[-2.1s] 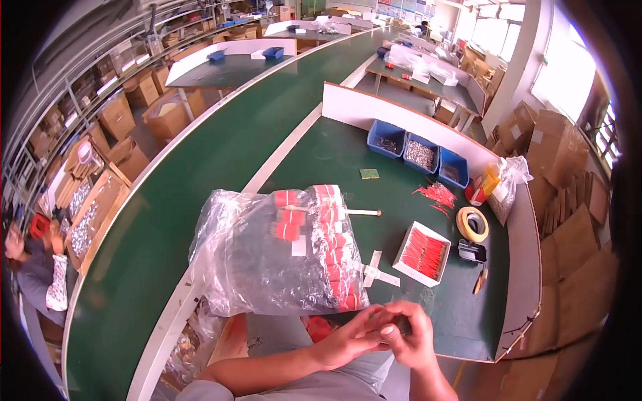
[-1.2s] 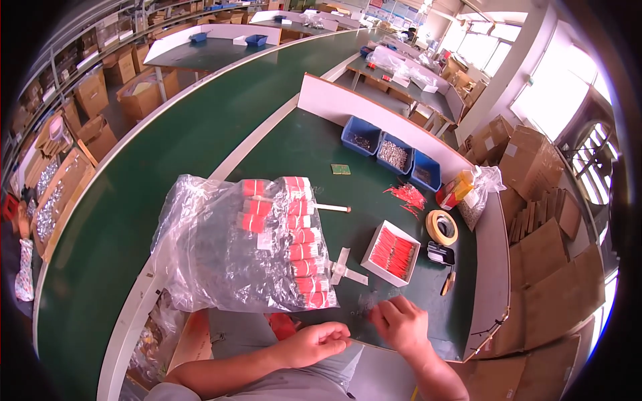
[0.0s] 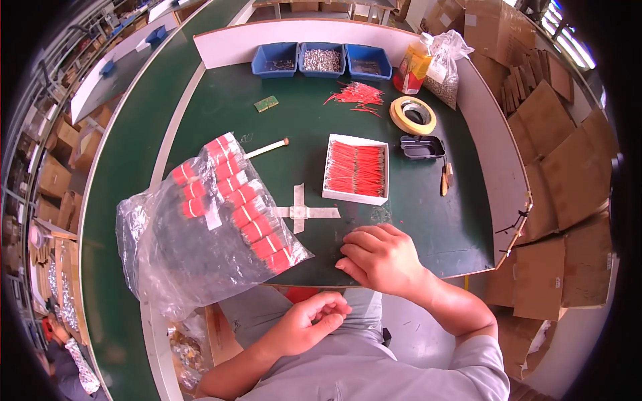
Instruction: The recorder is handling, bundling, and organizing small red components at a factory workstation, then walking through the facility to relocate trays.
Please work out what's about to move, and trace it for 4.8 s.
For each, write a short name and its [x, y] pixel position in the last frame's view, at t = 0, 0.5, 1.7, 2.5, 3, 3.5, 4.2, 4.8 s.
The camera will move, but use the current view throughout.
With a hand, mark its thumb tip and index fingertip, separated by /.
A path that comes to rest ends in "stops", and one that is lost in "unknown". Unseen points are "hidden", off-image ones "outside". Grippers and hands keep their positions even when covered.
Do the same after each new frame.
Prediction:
clear plastic bag of red bundles: [209, 229] [209, 229] [178, 221] [170, 78] [264, 16] [446, 83] [452, 119] [475, 128]
left hand: [337, 319]/[344, 304] [340, 319]/[345, 303] [97, 144]/[102, 125] outside outside outside [480, 74]/[475, 69] [462, 77]/[460, 63]
right hand: [340, 265]/[346, 248] [353, 270]/[354, 241] [366, 257]/[372, 216] [357, 265]/[369, 217] [408, 69]/[449, 2] [497, 40]/[497, 28] [473, 145]/[487, 116] [559, 219]/[558, 210]

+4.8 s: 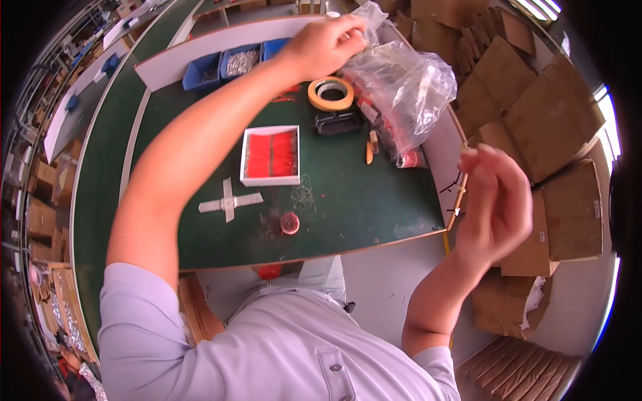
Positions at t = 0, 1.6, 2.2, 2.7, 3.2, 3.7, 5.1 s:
clear plastic bag of red bundles: [403, 92] [388, 99] stops
rubber-banded bundle of red wires: [290, 223] [290, 223] [290, 223] [290, 223] [290, 223] [290, 223] [309, 213]
left hand: [366, 45]/[365, 32] [141, 222]/[125, 206] [140, 216]/[130, 205] [139, 201]/[132, 194] [137, 207]/[130, 200] [136, 206]/[132, 197] [278, 238]/[267, 218]
right hand: [481, 165]/[478, 155] [565, 337]/[562, 345] outside outside [320, 328]/[316, 320] [312, 278]/[312, 275] [314, 207]/[317, 182]

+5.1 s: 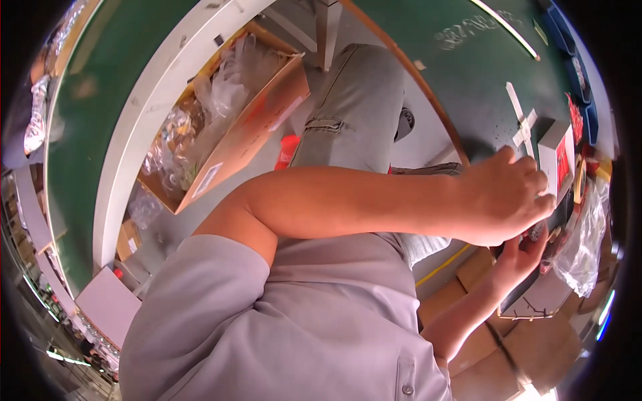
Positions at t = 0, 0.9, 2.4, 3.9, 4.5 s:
rubber-banded bundle of red wires: [532, 235] hidden [543, 215] [519, 215] [521, 218]
left hand: [516, 222]/[536, 207] [541, 261]/[540, 238] [542, 190]/[534, 173] [497, 213]/[520, 204] [502, 215]/[522, 208]
right hand: [525, 224]/[543, 216] [564, 252]/[550, 234] [523, 213]/[539, 198] [511, 226]/[521, 224] [522, 229]/[528, 231]

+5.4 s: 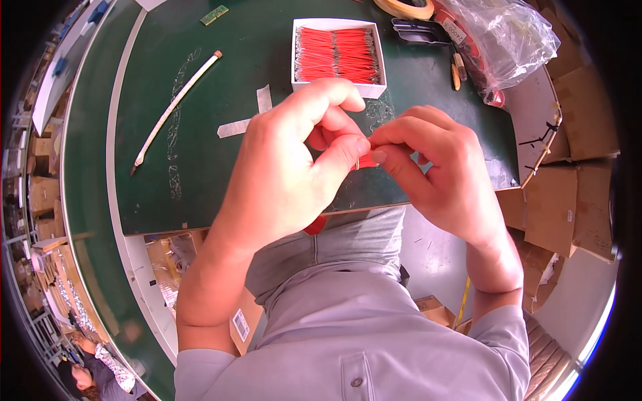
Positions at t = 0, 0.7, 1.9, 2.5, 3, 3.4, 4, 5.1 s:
small pinch of red wires: [367, 143] [371, 117] [375, 119] [376, 143] [380, 142] [374, 142] [372, 143] [356, 162]
left hand: [359, 147]/[355, 100] [370, 150]/[377, 76] [376, 157]/[380, 82] [354, 154]/[368, 109] [349, 150]/[362, 143] [352, 155]/[367, 122] [355, 147]/[353, 117] [335, 160]/[359, 101]
right hand: [384, 148]/[387, 138] [376, 130]/[361, 127] [377, 139]/[371, 133] [405, 155]/[400, 154] [407, 154]/[401, 150] [406, 149]/[401, 145] [398, 149]/[394, 144] [378, 167]/[376, 152]

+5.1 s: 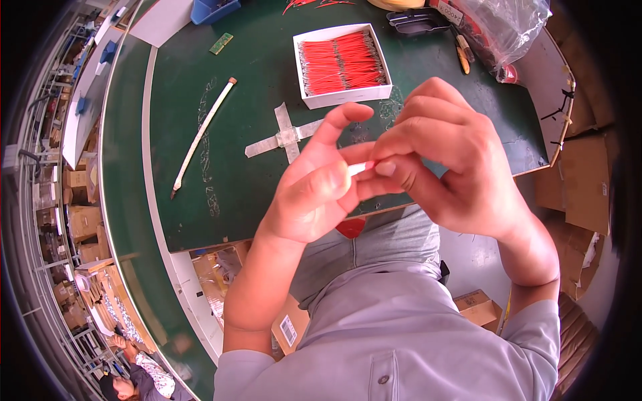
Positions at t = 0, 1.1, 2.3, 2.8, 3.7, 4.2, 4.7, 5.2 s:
small pinch of red wires: [366, 166] [360, 154] [350, 159] [344, 157] [344, 40] [316, 43] hidden hidden
left hand: [340, 169]/[364, 106] [342, 158]/[338, 124] [333, 167]/[325, 148] [335, 159]/[323, 144] [287, 166]/[278, 154] [289, 168]/[284, 158] [295, 171]/[290, 162] [378, 172]/[371, 136]
right hand: [388, 168]/[383, 154] [387, 161]/[383, 157] [381, 167]/[370, 166] [370, 163]/[360, 160] [358, 36]/[359, 36] [323, 39]/[323, 35] [332, 37]/[330, 33] [403, 163]/[398, 145]

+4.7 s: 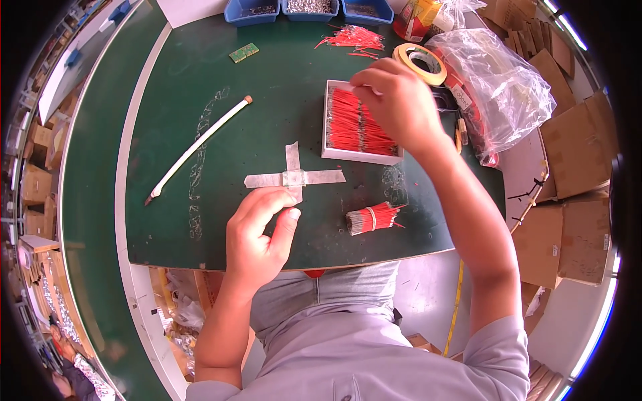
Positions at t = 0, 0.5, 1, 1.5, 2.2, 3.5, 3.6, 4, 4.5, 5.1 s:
small pinch of red wires: hidden hidden hidden hidden [389, 199] [377, 193] [379, 193] [380, 194] [376, 216] [370, 216]
left hand: [292, 210]/[291, 202] [371, 227]/[379, 198] [369, 228]/[375, 199] [373, 228]/[374, 201] [376, 205]/[372, 193] [379, 226]/[387, 174] [382, 225]/[391, 171] [385, 227]/[393, 176] [363, 217]/[369, 196] [353, 217]/[363, 200]
right hand: [362, 91]/[360, 86] [394, 223]/[394, 208] [396, 218]/[393, 212] [408, 210]/[408, 205] [403, 207]/[406, 200] [379, 206]/[367, 200] [381, 204]/[369, 197] [381, 210]/[371, 203] [394, 221]/[391, 215] [390, 222]/[386, 216]

